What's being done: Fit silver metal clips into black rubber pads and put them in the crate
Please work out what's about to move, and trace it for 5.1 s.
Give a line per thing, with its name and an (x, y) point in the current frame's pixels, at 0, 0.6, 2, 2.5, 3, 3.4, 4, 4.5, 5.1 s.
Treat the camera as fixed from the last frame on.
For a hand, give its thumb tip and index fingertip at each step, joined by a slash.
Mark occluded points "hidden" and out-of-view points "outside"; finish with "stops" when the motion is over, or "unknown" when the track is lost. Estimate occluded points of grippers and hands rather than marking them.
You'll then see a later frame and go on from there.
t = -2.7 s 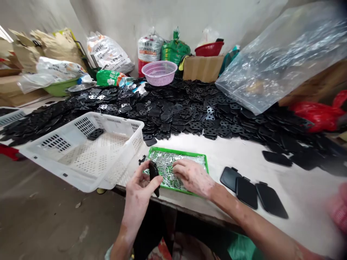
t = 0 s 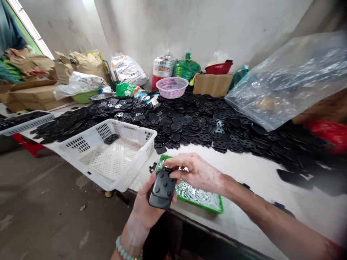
black pad with perforated plate: (163, 188) (116, 153) (111, 138) stops
flat black rubber pad: (294, 179) hidden hidden hidden hidden hidden (292, 170) (294, 172) (260, 154)
left hand: (157, 171)/(171, 173) (108, 161)/(111, 155) (75, 147)/(77, 142) (78, 148)/(79, 142) (78, 148)/(79, 143) (78, 149)/(77, 142) (172, 179)/(178, 173) (200, 177)/(198, 174) (199, 176)/(197, 172)
right hand: (170, 175)/(162, 168) (122, 140)/(118, 139) (110, 133)/(112, 135) (109, 135)/(112, 137) (105, 134)/(107, 136) (109, 129)/(111, 129) (288, 169)/(282, 169) (291, 183)/(279, 171) (243, 199)/(243, 180)

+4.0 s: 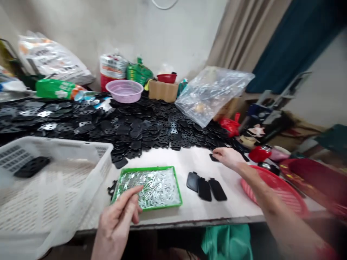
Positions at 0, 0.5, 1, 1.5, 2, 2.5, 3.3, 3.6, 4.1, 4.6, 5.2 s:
black rubber pad with tab: (192, 181) (192, 181) (193, 181) (192, 174) (142, 184) (141, 184) (129, 191) (147, 186) (149, 185) (159, 182) (161, 183)
black perforated plate: hidden hidden (219, 157) (219, 157) (219, 157) (219, 157) (215, 157) (205, 163) (198, 151) (173, 169) (168, 166)
flat black rubber pad: (215, 157) (215, 157) (197, 150) stops
left hand: (134, 199)/(140, 188) (162, 184)/(160, 179) (160, 183)/(159, 178) (158, 188)/(157, 184) (145, 183)/(142, 181) (140, 181)/(140, 182) (129, 186)/(126, 182) (142, 182)/(142, 181) (150, 182)/(150, 178) (160, 174)/(159, 171) (159, 176)/(159, 172)
right hand: (214, 155)/(211, 155) (217, 162)/(211, 156) (194, 185)/(193, 170) (192, 167)/(187, 163) (182, 179)/(177, 177) unknown

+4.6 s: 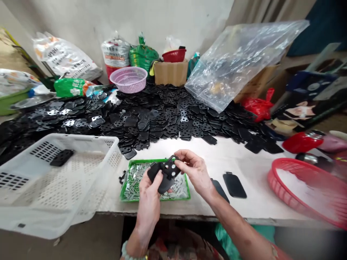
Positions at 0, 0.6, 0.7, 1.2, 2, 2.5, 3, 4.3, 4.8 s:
black rubber pad with tab: (160, 178) (164, 178) (162, 176) (158, 179) (139, 181) (137, 182) (134, 181) (152, 185) (154, 187)
black perforated plate: (171, 168) (167, 163) (166, 163) (156, 175) (137, 180) (134, 180) (131, 180) (149, 183) (152, 185)
left hand: (162, 169)/(162, 165) (161, 171)/(163, 166) (160, 170)/(161, 166) (158, 174)/(158, 168) (137, 175)/(138, 171) (136, 177)/(137, 173) (135, 176)/(137, 171) (151, 179)/(154, 175) (153, 179)/(156, 174)
right hand: (174, 161)/(175, 155) (174, 161)/(175, 155) (175, 164)/(174, 161) (170, 180)/(162, 174) (168, 185)/(168, 183) (165, 182)/(165, 184) (166, 180)/(164, 182) (159, 170)/(155, 166) (160, 170)/(156, 165)

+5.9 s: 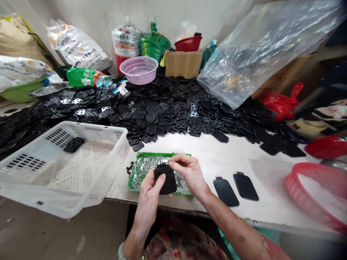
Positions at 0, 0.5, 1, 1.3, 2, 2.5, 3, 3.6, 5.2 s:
black rubber pad with tab: (165, 180) (165, 177) (156, 184) (140, 181) (146, 184) (163, 182) (164, 183) (159, 189) (55, 147)
black perforated plate: (165, 178) (165, 176) (155, 181) (139, 179) (146, 182) (162, 179) (164, 181) (159, 187) (54, 146)
silver metal clip: hidden hidden hidden hidden (160, 172) (164, 165) (166, 167) hidden hidden
left hand: (164, 174)/(166, 169) (166, 174)/(165, 169) (144, 173)/(153, 170) (127, 174)/(140, 166) (135, 173)/(146, 167) (168, 173)/(161, 165) (171, 174)/(165, 167) (159, 175)/(161, 168) (25, 149)/(33, 147)
right hand: (170, 162)/(170, 163) (171, 163)/(170, 165) (160, 169)/(153, 164) (160, 167)/(155, 164) (163, 172)/(160, 174) (167, 164)/(166, 163) (170, 166)/(165, 168) (167, 171)/(151, 168) (66, 136)/(71, 137)

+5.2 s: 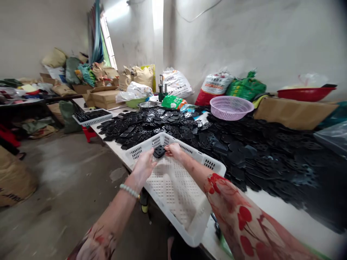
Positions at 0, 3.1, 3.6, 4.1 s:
left hand: (155, 148)/(155, 148) (162, 144)/(163, 147) (159, 143)/(158, 144) (160, 145)/(160, 146)

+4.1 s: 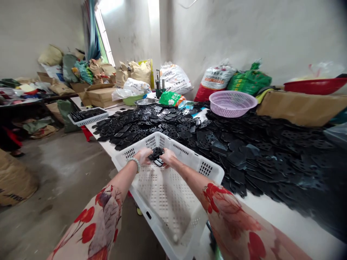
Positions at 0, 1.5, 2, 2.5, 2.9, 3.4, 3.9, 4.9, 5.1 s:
black pad with perforated plate: (156, 156) (156, 158) (152, 162) (144, 168) (139, 174) (135, 174) stops
black rubber pad with tab: (156, 153) (155, 155) (151, 159) (144, 165) (139, 170) (134, 171) stops
black perforated plate: (156, 152) (155, 154) (151, 158) (144, 164) (139, 168) (134, 170) stops
assembled black pad: (158, 162) (159, 160) (159, 160) (159, 160) (159, 160) (159, 160) (159, 160) (147, 165) (144, 166)
left hand: (155, 145)/(155, 146) (157, 158)/(155, 158) unknown

